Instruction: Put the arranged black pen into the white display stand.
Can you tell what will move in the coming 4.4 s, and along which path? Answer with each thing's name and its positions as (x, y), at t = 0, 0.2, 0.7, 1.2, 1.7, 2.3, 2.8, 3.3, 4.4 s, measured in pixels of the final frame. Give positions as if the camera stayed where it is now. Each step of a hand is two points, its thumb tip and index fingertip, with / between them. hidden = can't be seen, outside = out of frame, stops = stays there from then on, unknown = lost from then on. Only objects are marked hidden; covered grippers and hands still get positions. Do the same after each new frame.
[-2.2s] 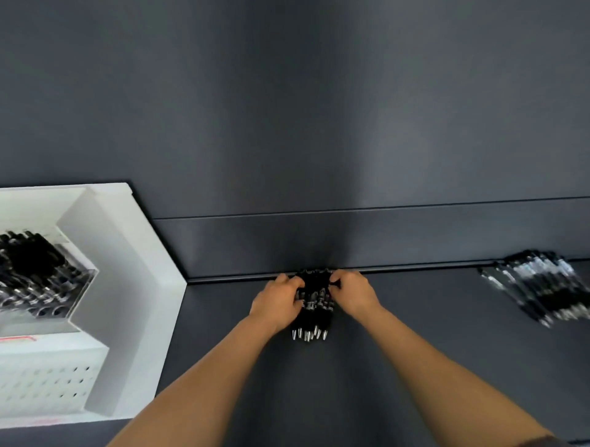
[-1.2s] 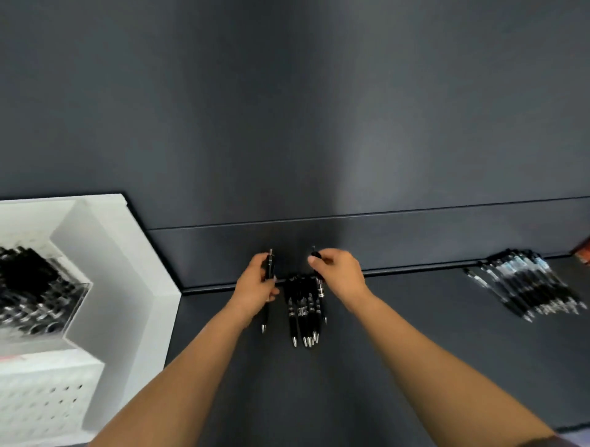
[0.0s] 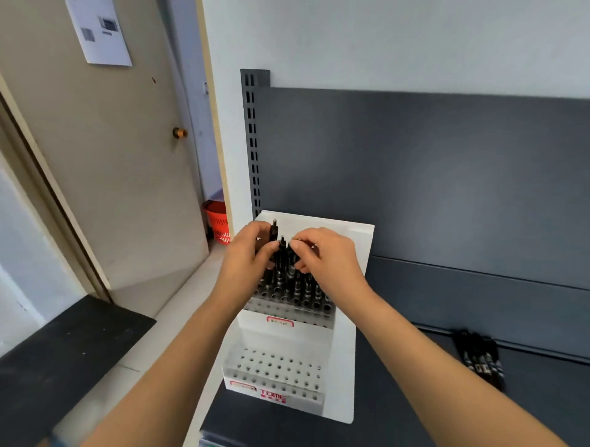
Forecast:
black pen: (273, 247) (267, 244) (269, 250) (270, 266) (270, 268) hidden hidden hidden hidden
black pen: hidden hidden hidden hidden hidden hidden hidden (466, 365) (409, 289)
black pen: hidden hidden hidden hidden hidden hidden hidden (479, 367) (423, 315)
left hand: (275, 239)/(274, 228) (270, 238)/(275, 209) (274, 235)/(278, 210) (273, 249)/(278, 242) (273, 254)/(280, 239) (363, 254)/(364, 253) (486, 328)/(486, 318) (479, 364)/(461, 334) (410, 286)/(414, 284)
right hand: (293, 239)/(288, 245) (280, 237)/(284, 244) (281, 247)/(285, 246) (283, 247)/(285, 244) (284, 250)/(287, 246) (377, 257)/(376, 253) (490, 341)/(483, 334) (477, 355)/(481, 342) (421, 277)/(421, 287)

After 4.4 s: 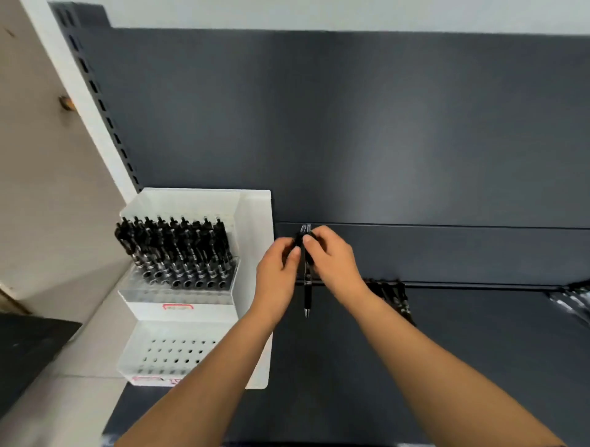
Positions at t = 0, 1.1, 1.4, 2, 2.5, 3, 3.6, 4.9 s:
black pen: (296, 249) (93, 238) (118, 253) (116, 256) (114, 257) hidden hidden hidden
black pen: (308, 273) (113, 255) (125, 256) (128, 259) (127, 258) hidden hidden hidden
left hand: (296, 246)/(301, 244) (99, 227)/(91, 215) (122, 250)/(117, 236) (109, 224)/(118, 227) (107, 229)/(113, 226) (205, 214)/(211, 210) (377, 282)/(378, 270) (343, 258)/(342, 254)
right hand: (305, 236)/(305, 245) (103, 225)/(123, 234) (110, 221)/(130, 221) (109, 224)/(126, 229) (114, 226)/(129, 224) (234, 211)/(239, 211) (387, 283)/(380, 279) (348, 256)/(358, 263)

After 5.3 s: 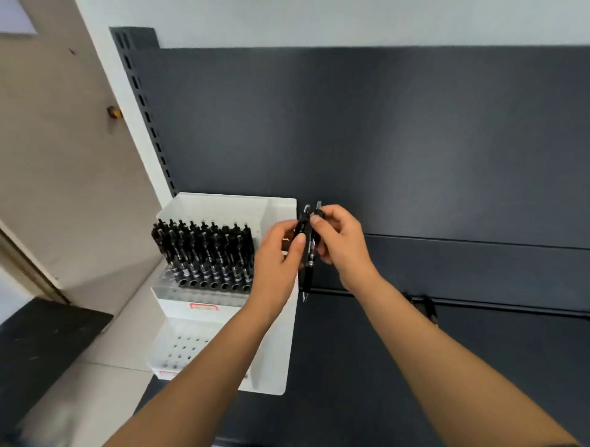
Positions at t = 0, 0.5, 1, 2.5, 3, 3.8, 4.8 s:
black pen: (297, 235) (126, 220) (120, 230) hidden hidden hidden hidden
black pen: (312, 253) (145, 240) (141, 242) (122, 251) (132, 255) hidden hidden
black pen: hidden (385, 331) (385, 331) (385, 331) (385, 331) hidden (406, 313)
black pen: hidden (395, 332) (395, 332) (395, 332) (395, 332) hidden (434, 317)
left hand: (300, 234)/(305, 221) (130, 224)/(119, 192) (125, 225)/(119, 195) (113, 231)/(126, 223) (105, 236)/(117, 227) (319, 248)/(324, 242) (404, 326)/(398, 314)
right hand: (313, 219)/(312, 223) (147, 209)/(141, 211) (145, 211)/(138, 215) (116, 209)/(128, 217) (112, 232)/(130, 229) (346, 253)/(347, 248) (432, 324)/(429, 308)

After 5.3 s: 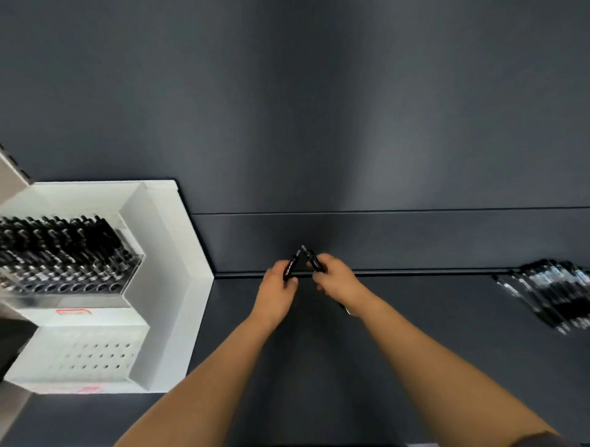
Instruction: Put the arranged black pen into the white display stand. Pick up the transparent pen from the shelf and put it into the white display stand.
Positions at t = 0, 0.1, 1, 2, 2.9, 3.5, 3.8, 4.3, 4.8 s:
black pen: (290, 267) (272, 263) outside outside outside outside hidden hidden hidden
black pen: (325, 279) (306, 276) outside outside outside outside hidden hidden hidden
left hand: (291, 278)/(293, 265) (277, 262)/(279, 257) outside outside outside outside outside/(0, 223) (156, 235)/(164, 233) (411, 272)/(412, 271)
right hand: (315, 273)/(307, 268) (295, 256)/(288, 260) outside outside outside outside (27, 217)/(43, 209) (185, 240)/(194, 229) (438, 287)/(437, 276)

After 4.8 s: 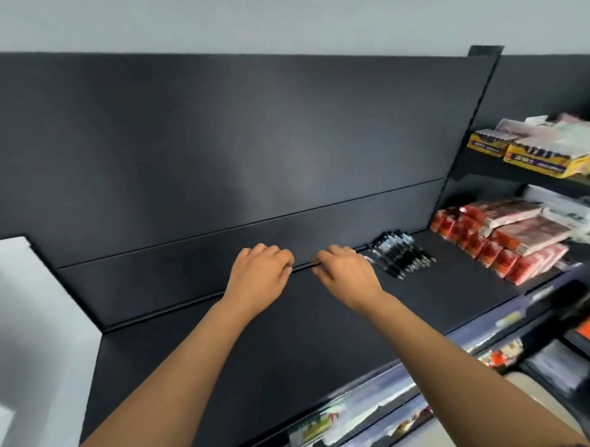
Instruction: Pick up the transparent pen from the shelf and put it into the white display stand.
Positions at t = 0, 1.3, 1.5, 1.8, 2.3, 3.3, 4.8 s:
transparent pen: hidden (378, 267) (373, 268) (366, 260) (277, 288) outside (1, 405)
transparent pen: hidden hidden hidden (371, 258) (283, 287) outside outside
transparent pen: hidden hidden hidden hidden (283, 289) outside outside
transparent pen: hidden (381, 271) (366, 265) (354, 261) (281, 301) outside outside
left hand: (290, 258)/(293, 258) (386, 267)/(378, 266) (375, 273)/(366, 271) (360, 269)/(349, 258) (280, 273)/(286, 277) outside outside
right hand: (314, 265)/(315, 259) (397, 263)/(387, 254) (390, 266)/(384, 258) (380, 259)/(371, 256) (286, 279)/(278, 290) outside outside

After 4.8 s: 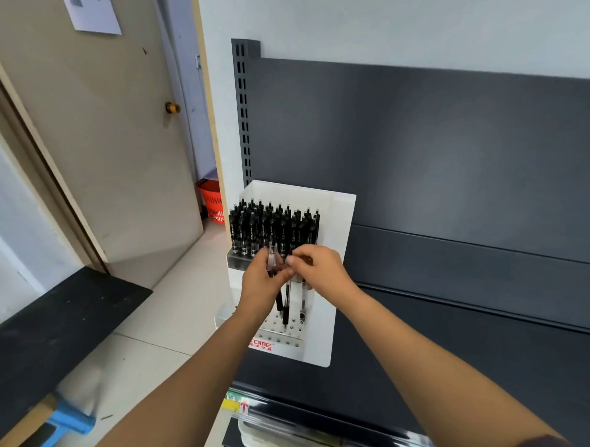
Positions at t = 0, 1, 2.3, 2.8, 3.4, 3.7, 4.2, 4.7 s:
transparent pen: (287, 295) (298, 289) (286, 295) stops
transparent pen: (277, 284) (278, 278) (282, 272) (282, 285) (276, 294) stops
transparent pen: (272, 273) (272, 269) (262, 266) (265, 266) (261, 280) (272, 273) (268, 290) (267, 294)
left hand: (294, 266)/(281, 266) (285, 262)/(286, 244) (280, 261)/(274, 247) (274, 259)/(278, 257) (273, 264)/(277, 257) (277, 263)/(283, 254) (265, 265)/(272, 263) (280, 269)/(284, 266)
right hand: (290, 256)/(287, 259) (300, 263)/(297, 269) (294, 247)/(295, 251) (290, 258)/(290, 262) (286, 244)/(282, 242) (283, 245)/(282, 247) (274, 262)/(276, 261) (286, 271)/(286, 265)

